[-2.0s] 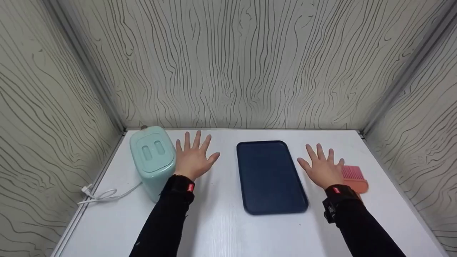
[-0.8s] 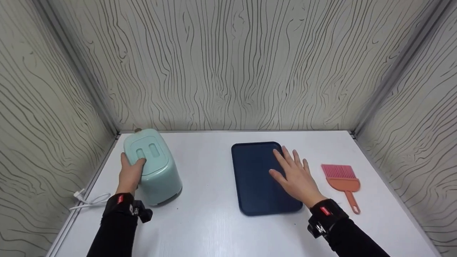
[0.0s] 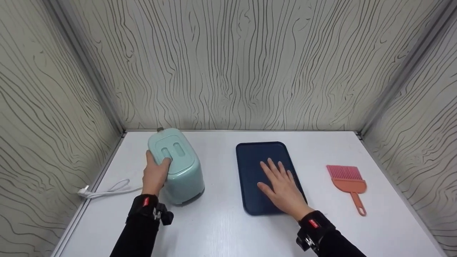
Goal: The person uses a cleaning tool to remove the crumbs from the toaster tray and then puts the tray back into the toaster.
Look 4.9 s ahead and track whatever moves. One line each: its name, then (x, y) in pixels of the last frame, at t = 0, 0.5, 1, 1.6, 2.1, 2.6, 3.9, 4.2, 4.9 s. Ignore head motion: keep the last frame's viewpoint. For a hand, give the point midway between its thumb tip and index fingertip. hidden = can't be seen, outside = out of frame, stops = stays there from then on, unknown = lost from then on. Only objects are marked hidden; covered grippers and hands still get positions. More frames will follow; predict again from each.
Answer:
mint green toaster: (177, 166) (186, 166) stops
left hand: (162, 161) (172, 161) (175, 161) stops
right hand: (265, 180) (258, 183) (244, 184) (231, 192) (226, 191) (219, 191) stops

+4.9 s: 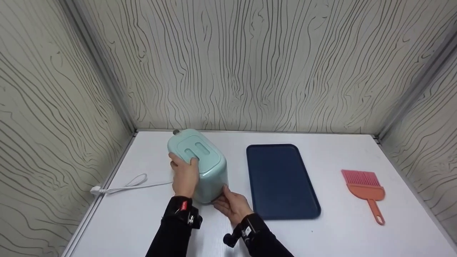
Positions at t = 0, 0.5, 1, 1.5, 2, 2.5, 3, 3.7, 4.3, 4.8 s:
right hand: (227, 196) (227, 200) (227, 200) (227, 201) (229, 203) (230, 204) (231, 205) (234, 209) (236, 211) (237, 213)

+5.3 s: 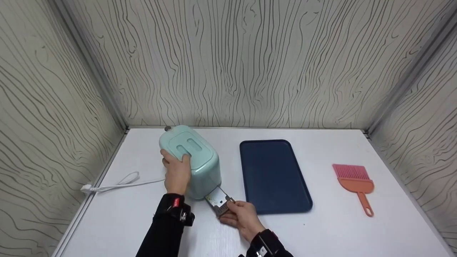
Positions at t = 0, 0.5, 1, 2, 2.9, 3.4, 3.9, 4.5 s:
metal crumb tray: (219, 201) (220, 201) (221, 202) (222, 204) (224, 205) (225, 207) (228, 208) (230, 209)
right hand: (233, 209) (234, 211) (235, 212) (239, 216) (242, 219) (244, 222) (248, 225) (252, 228)

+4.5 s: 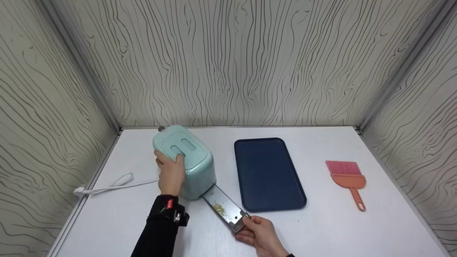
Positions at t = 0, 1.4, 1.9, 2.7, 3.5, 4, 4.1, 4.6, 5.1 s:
metal crumb tray: (225, 208) (249, 201) (254, 193) (253, 186) (254, 183) (256, 182) stops
left hand: (171, 159) (171, 160) (215, 176) (261, 217) (264, 216) (262, 214) (261, 214) (253, 207) (251, 204)
right hand: (247, 226) (271, 223) (276, 215) (273, 210) (272, 210) (270, 210) (269, 210) (265, 209) (261, 212)

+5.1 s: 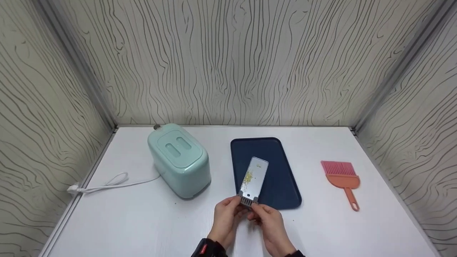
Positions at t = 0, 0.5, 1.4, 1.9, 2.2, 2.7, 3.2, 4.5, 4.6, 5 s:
metal crumb tray: (253, 181) (256, 182) (258, 184) (252, 182) (250, 182) (247, 183) (246, 182) (242, 184) stops
dark blue plastic tray: (265, 173) (265, 173) (265, 173) (265, 173) (265, 173) (265, 173) (264, 174) (256, 199) stops
left hand: (247, 203) (244, 201) (242, 199) (237, 197) (235, 196) (232, 196) (230, 196) (227, 196) stops
right hand: (256, 211) (252, 212) (248, 215) (272, 209) (289, 202) (307, 196) (304, 201) (299, 232) (299, 232) (298, 227)

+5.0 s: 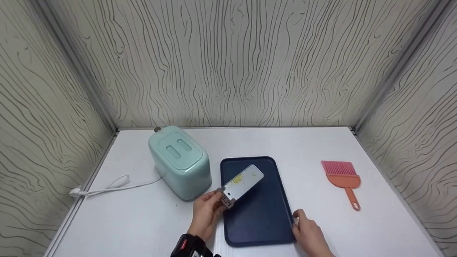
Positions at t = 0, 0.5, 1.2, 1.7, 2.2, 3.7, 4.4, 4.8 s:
dark blue plastic tray: (256, 200) (254, 193) (253, 190) stops
orange hand brush with pink bristles: (343, 181) (343, 181) (343, 181) (343, 181) (343, 181) (344, 182) (340, 177) (333, 168)
right hand: (299, 227) (294, 221) (293, 217) (296, 215) (342, 195) (359, 207) (353, 196) (354, 185)

